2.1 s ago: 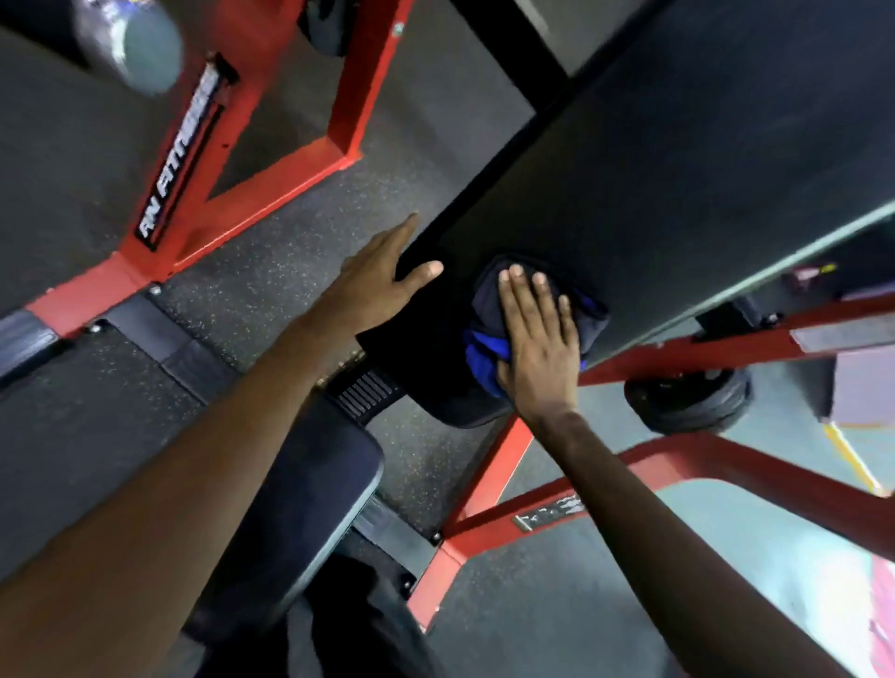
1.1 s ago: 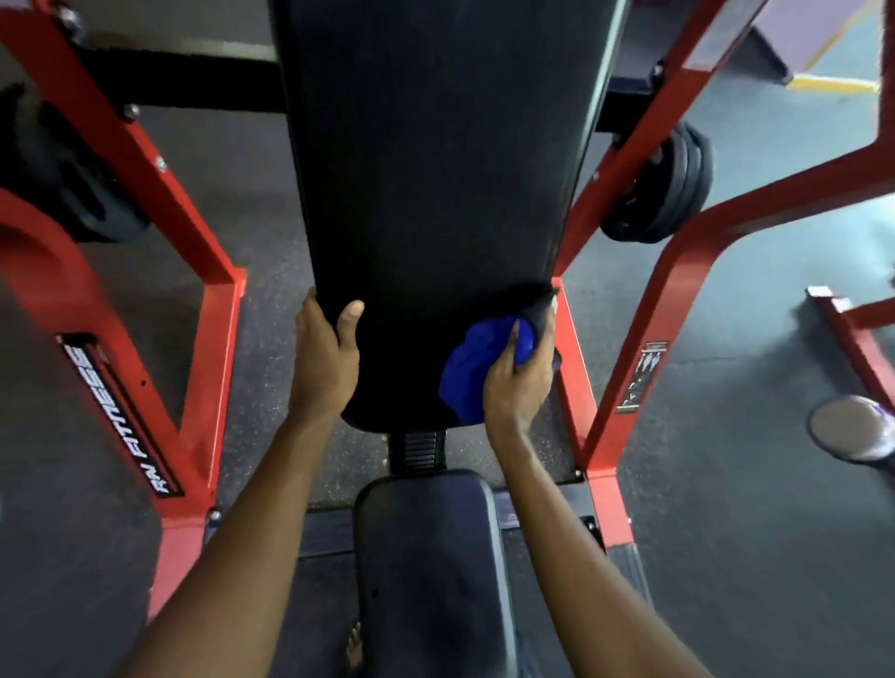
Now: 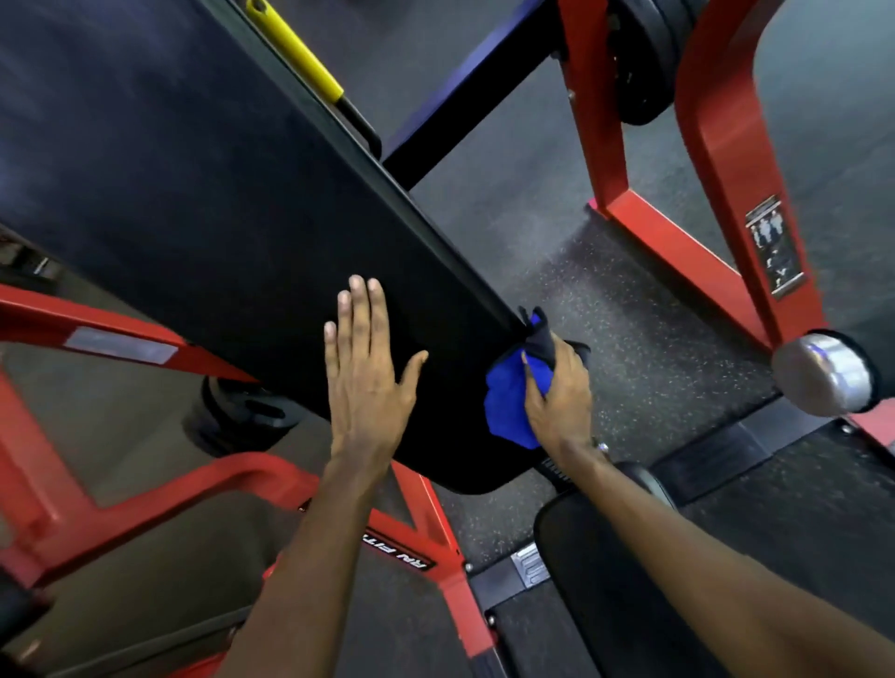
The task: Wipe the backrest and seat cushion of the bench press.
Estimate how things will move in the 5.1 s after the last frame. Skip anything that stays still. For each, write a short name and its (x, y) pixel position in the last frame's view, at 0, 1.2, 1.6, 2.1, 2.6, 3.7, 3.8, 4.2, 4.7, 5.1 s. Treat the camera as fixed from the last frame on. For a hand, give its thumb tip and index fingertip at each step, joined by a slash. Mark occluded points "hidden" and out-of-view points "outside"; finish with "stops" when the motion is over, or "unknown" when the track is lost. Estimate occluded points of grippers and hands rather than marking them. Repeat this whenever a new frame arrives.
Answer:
blue and dark grey cleaning cloth: (523, 383) (571, 442) (571, 455) (522, 426) (481, 459) (553, 413) (549, 434) (571, 396) (581, 526) (613, 527)
left hand: (415, 349)/(361, 285) (484, 473)/(433, 442) (490, 498)/(436, 477) (522, 543)/(480, 524) (629, 570)/(567, 558) (636, 568)/(568, 565) (637, 568)/(568, 566) (638, 568)/(568, 564) (602, 592)/(558, 609) (590, 603)/(559, 615)
right hand: (529, 367)/(540, 334) (580, 418)/(593, 382) (579, 442)/(559, 388) (532, 439)/(479, 429) (495, 490)/(477, 488) (583, 429)/(570, 439) (569, 468)/(553, 476) (598, 419)/(582, 430) (563, 528)/(540, 534) (611, 552)/(580, 524)

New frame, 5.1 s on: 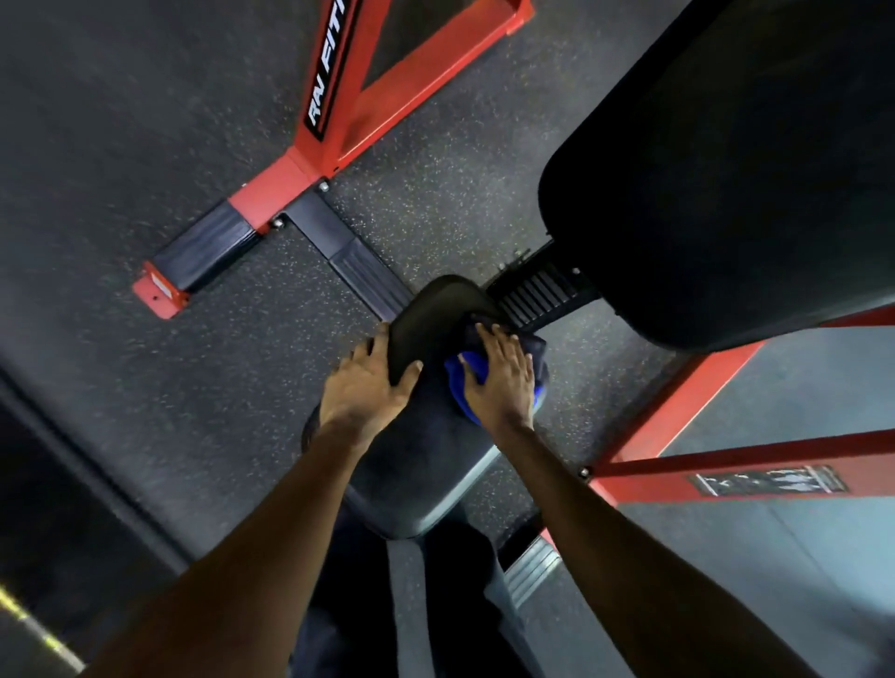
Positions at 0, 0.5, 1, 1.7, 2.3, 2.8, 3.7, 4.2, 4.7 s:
blue and dark grey cleaning cloth: (494, 372) (454, 311) (494, 351) (508, 416) (482, 450) (484, 431) (458, 326) (440, 318) (435, 326)
left hand: (419, 361)/(382, 323) (417, 358)/(381, 321) (418, 358)/(381, 323) (420, 366)/(407, 324) (419, 368)/(410, 330) (415, 362)/(396, 324) (401, 372)/(369, 336) (402, 372)/(371, 335) (371, 394)/(346, 363)
right hand: (467, 372)/(481, 333) (444, 303)/(444, 274) (471, 330)/(487, 299) (500, 397)/(531, 395) (478, 430)/(512, 413) (470, 414)/(506, 390) (432, 305)/(451, 280) (411, 304)/(426, 286) (409, 310)/(427, 287)

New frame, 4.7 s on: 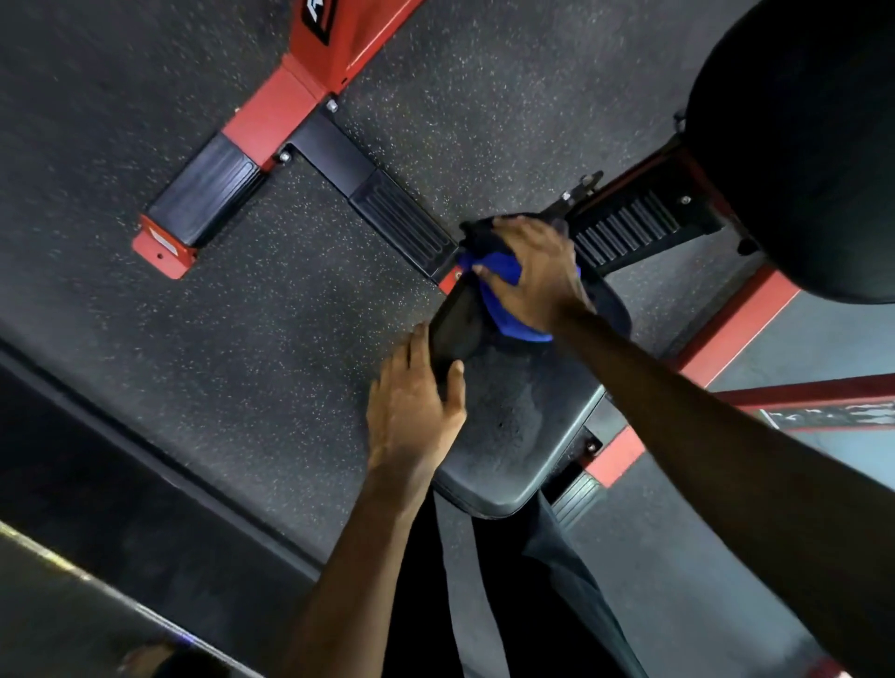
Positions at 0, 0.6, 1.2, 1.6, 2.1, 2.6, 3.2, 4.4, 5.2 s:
blue and dark grey cleaning cloth: (513, 278) (496, 298) (458, 341) (447, 354) (501, 400) (527, 392) (567, 402) (528, 368) (526, 392)
left hand: (454, 367)/(417, 331) (423, 392)/(397, 363) (404, 423)/(383, 388) (400, 421)/(384, 385) (414, 397)/(407, 356) (415, 394)/(406, 358) (417, 393)/(405, 358) (408, 449)/(375, 409) (417, 458)/(375, 421)
right hand: (483, 261)/(499, 231) (450, 287)/(467, 256) (416, 336)/(434, 312) (412, 353)/(430, 323) (473, 392)/(503, 339) (501, 371)/(526, 324) (562, 369)/(602, 344) (497, 344)/(529, 300) (493, 371)/(517, 326)

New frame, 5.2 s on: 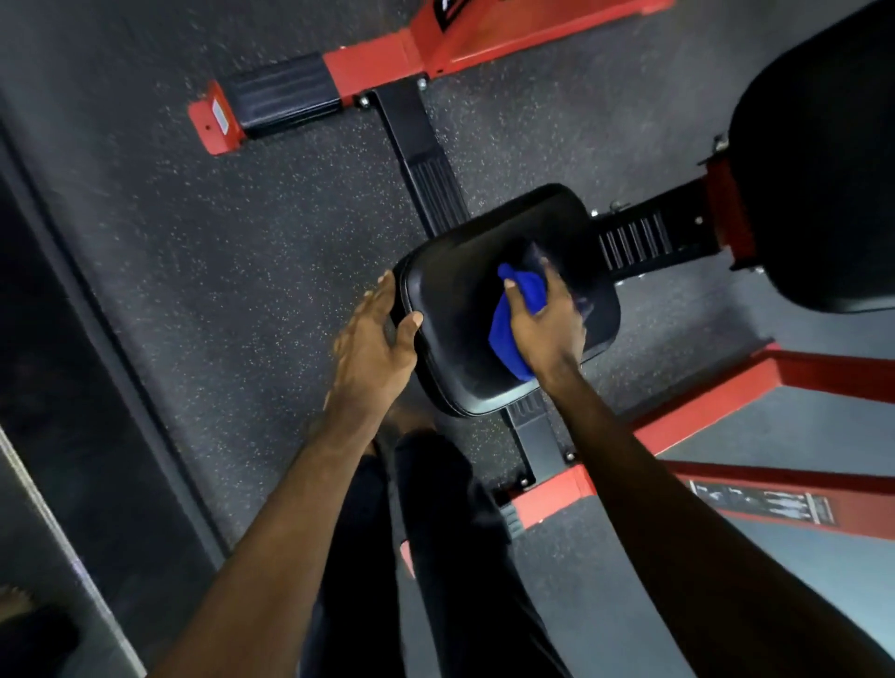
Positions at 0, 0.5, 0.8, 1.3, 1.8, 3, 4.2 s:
blue and dark grey cleaning cloth: (526, 315) (477, 304) (446, 301) (461, 357) (474, 372) (470, 394) (455, 421)
left hand: (418, 311)/(389, 273) (406, 372)/(393, 336) (337, 357)/(330, 329) (367, 298)/(369, 268) (418, 286)/(406, 258) (447, 331)/(436, 240) (448, 312)/(464, 235)
right hand: (508, 277)/(538, 254) (445, 294)/(454, 246) (428, 330)/(394, 280) (456, 401)/(425, 346) (447, 403)/(451, 331) (490, 371)/(528, 378) (502, 399)/(510, 399)

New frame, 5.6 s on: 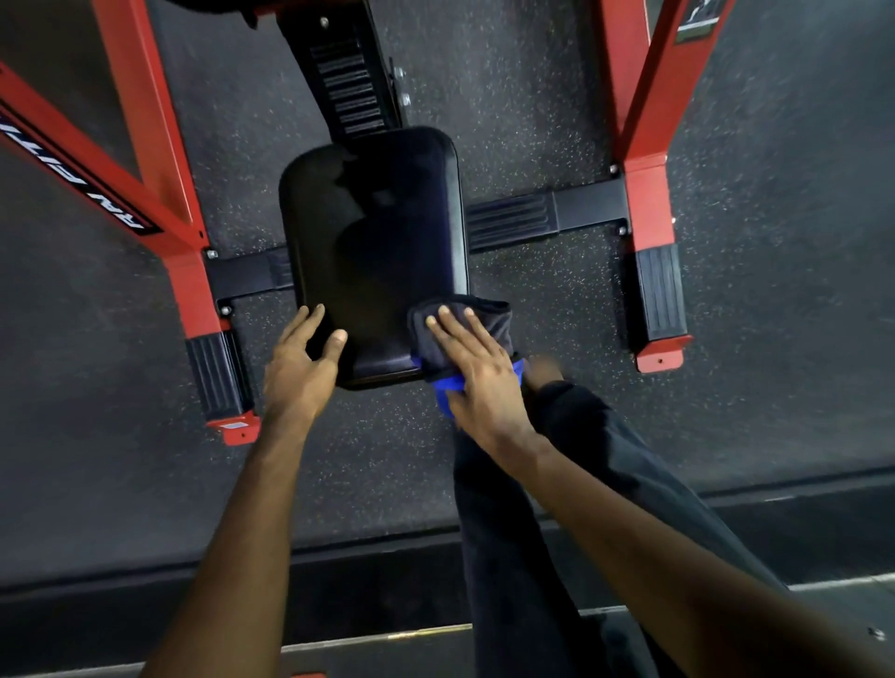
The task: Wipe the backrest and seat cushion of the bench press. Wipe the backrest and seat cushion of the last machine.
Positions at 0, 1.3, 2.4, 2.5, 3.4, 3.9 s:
blue and dark grey cleaning cloth: (464, 350) (604, 410) hidden hidden hidden hidden
left hand: (338, 330)/(313, 299) (284, 372)/(281, 330) unknown
right hand: (451, 384)/(434, 321) (571, 363)/(584, 328) unknown

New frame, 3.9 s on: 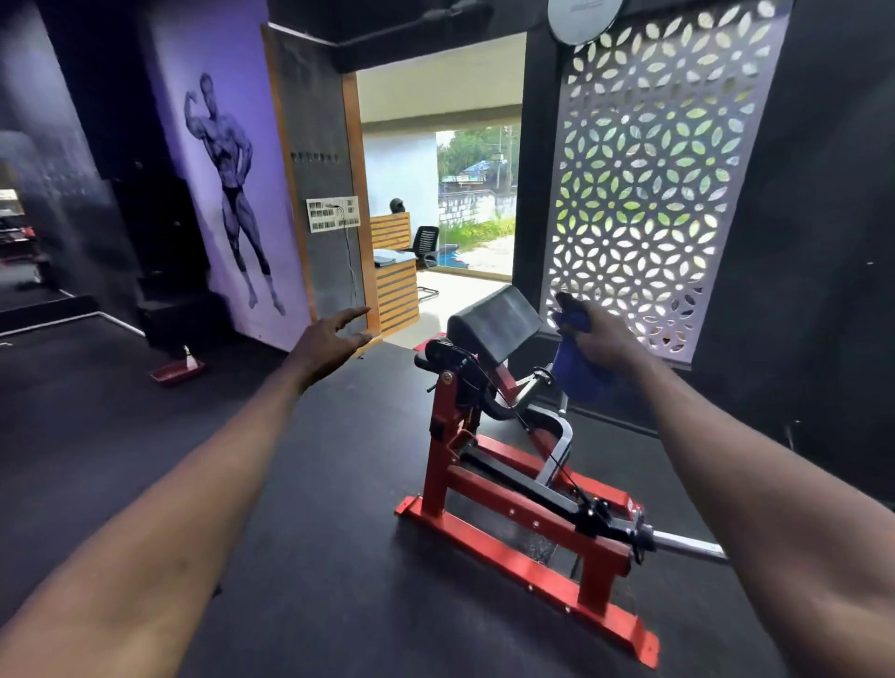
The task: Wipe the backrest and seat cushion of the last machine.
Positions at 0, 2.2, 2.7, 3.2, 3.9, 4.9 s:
blue and dark grey cleaning cloth: (579, 356) (462, 266) (467, 270) (482, 277) (492, 294) (516, 298)
right hand: (558, 323)/(561, 305) (462, 259)/(466, 258) (469, 260)/(476, 261) (487, 269)/(492, 270) (502, 289)/(508, 292) (523, 298)/(525, 302)

